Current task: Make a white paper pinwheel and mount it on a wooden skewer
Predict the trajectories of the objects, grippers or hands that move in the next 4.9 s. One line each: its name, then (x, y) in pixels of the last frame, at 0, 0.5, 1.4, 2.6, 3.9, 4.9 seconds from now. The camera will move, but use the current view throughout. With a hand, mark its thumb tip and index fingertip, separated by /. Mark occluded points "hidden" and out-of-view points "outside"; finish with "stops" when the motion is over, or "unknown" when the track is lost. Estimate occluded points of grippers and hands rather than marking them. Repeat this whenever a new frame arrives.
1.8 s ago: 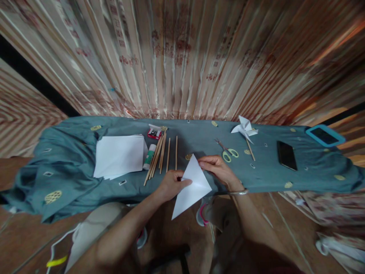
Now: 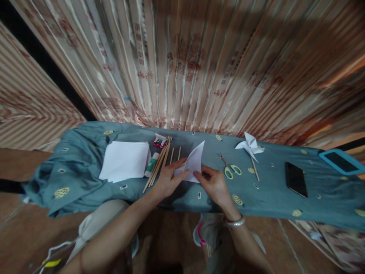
creased white paper square: (192, 164) (202, 168) (202, 176) (182, 155) (161, 139) (170, 145)
green-handled scissors: (229, 167) (229, 167) (229, 167) (227, 166) (190, 182) (187, 187)
wooden skewer: (179, 156) (179, 156) (175, 158) (167, 175) stops
wooden skewer: (172, 158) (172, 158) (173, 157) hidden (164, 177) (164, 177)
left hand: (189, 169)/(188, 160) (182, 155)/(184, 161) (176, 174)/(175, 175) (172, 154)/(171, 152) (164, 148)/(158, 144) (173, 154)/(167, 144)
right hand: (194, 172)/(193, 177) (219, 169)/(220, 175) (216, 171)/(213, 171) (229, 171)/(230, 169) (192, 188)/(183, 182) (185, 195)/(178, 186)

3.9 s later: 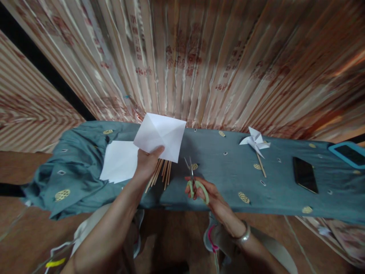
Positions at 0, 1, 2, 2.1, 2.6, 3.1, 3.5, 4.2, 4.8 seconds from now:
creased white paper square: (161, 136) (171, 143) (170, 143) (170, 143) (170, 143) (176, 147) (178, 147) (180, 150) (181, 151)
green-handled scissors: (193, 181) (190, 185) (188, 186) (188, 186) (188, 186) (191, 183) (191, 183) (192, 182) (194, 181)
left hand: (165, 146)/(159, 141) (174, 152)/(168, 142) (174, 153)/(169, 147) (173, 153)/(169, 147) (174, 153)/(169, 148) (178, 156)/(173, 148) (180, 158)/(173, 146) (183, 161)/(176, 149) (184, 162)/(178, 153)
right hand: (196, 187)/(186, 181) (189, 195)/(181, 185) (186, 195)/(180, 187) (186, 194)/(180, 187) (185, 193)/(181, 188) (187, 191)/(182, 185) (187, 190)/(182, 186) (187, 187)/(188, 193) (188, 185)/(190, 193)

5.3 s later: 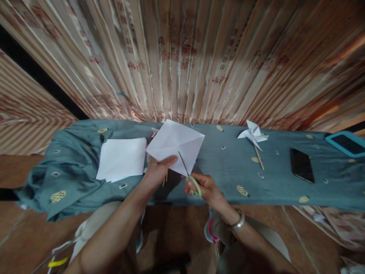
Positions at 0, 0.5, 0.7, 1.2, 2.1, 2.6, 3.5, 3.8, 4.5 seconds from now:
creased white paper square: (176, 146) (174, 153) (189, 171) (196, 151) (168, 134) (173, 137) (173, 136) (172, 136) (177, 140)
green-handled scissors: (190, 177) (222, 165) (222, 160) (223, 156) (197, 182) stops
left hand: (180, 157)/(173, 148) (172, 160)/(166, 149) (181, 175)/(178, 165) (177, 154)/(188, 150) (153, 139)/(158, 132) (158, 141)/(163, 135) (158, 141)/(163, 135) (157, 141)/(162, 134) (163, 144)/(169, 139)
right hand: (186, 183)/(182, 186) (218, 169)/(213, 167) (216, 166)/(214, 160) (213, 157)/(214, 154) (194, 192)/(186, 184) (195, 190)/(185, 183) (193, 190)/(186, 184) (192, 189)/(187, 182) (192, 187)/(187, 181)

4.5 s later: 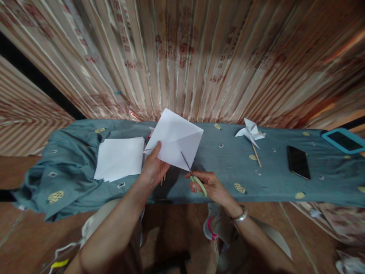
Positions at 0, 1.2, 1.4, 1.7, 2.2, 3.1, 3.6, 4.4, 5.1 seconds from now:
creased white paper square: (175, 139) (181, 143) (181, 144) (181, 144) (178, 142) (191, 171) (194, 150) (165, 137) (170, 140)
green-handled scissors: (194, 177) (195, 174) (195, 174) (195, 174) (194, 175) (217, 162) (221, 155) (198, 177) (194, 180)
left hand: (161, 143)/(167, 137) (168, 146)/(174, 142) (167, 146)/(173, 142) (167, 147)/(174, 143) (165, 145)/(172, 141) (182, 162)/(185, 157) (171, 148)/(187, 148) (159, 141)/(159, 133) (164, 142)/(165, 136)
right hand: (190, 185)/(185, 180) (189, 182)/(189, 183) (189, 182)/(188, 183) (188, 182)/(188, 183) (189, 183)/(185, 181) (207, 171)/(209, 161) (209, 158)/(211, 156) (196, 179)/(190, 178) (189, 187)/(186, 187)

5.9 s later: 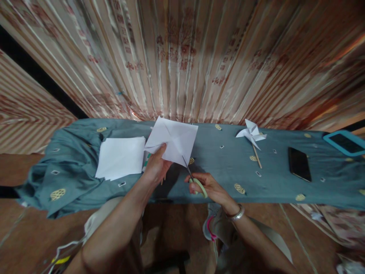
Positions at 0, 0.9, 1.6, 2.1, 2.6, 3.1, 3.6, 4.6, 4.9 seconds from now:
creased white paper square: (172, 140) (175, 142) (174, 143) (177, 144) (178, 144) (179, 146) (180, 147) stops
left hand: (167, 143)/(167, 137) (170, 145)/(168, 138) (170, 145)/(169, 140) (174, 148)/(171, 144) (175, 150)/(172, 145) (178, 155)/(174, 146) (180, 155)/(176, 151) (180, 157)/(177, 154) (180, 158)/(177, 156)
right hand: (189, 185)/(187, 186) (187, 187)/(186, 184) (186, 186)/(184, 184) (186, 187)/(184, 183) (186, 184)/(184, 180) (187, 184)/(183, 175) (187, 184)/(187, 180) (187, 185)/(188, 182) (186, 185)/(189, 183)

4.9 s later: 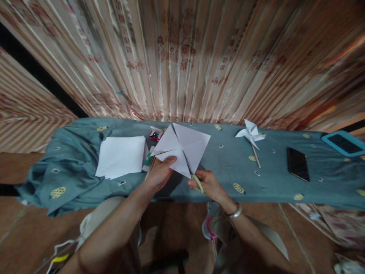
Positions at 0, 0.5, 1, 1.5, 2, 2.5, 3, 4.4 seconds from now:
creased white paper square: (181, 147) (181, 148) (174, 144) (182, 159) (189, 158) (188, 151) (177, 148) (170, 141)
green-handled scissors: (193, 175) (193, 174) (193, 180) (228, 158) (215, 162) (216, 157) (206, 159) (191, 181)
left hand: (179, 157)/(176, 155) (179, 158)/(177, 155) (173, 153)/(170, 146) (175, 168)/(174, 161) (168, 148)/(185, 151) (174, 146)/(180, 143) (166, 143)/(170, 140) (155, 136)/(161, 132)
right hand: (185, 184)/(189, 183) (185, 183)/(190, 183) (189, 192)/(188, 187) (221, 162)/(217, 159) (205, 163)/(205, 161) (205, 155)/(207, 156) (196, 158)/(196, 159) (187, 187)/(180, 185)

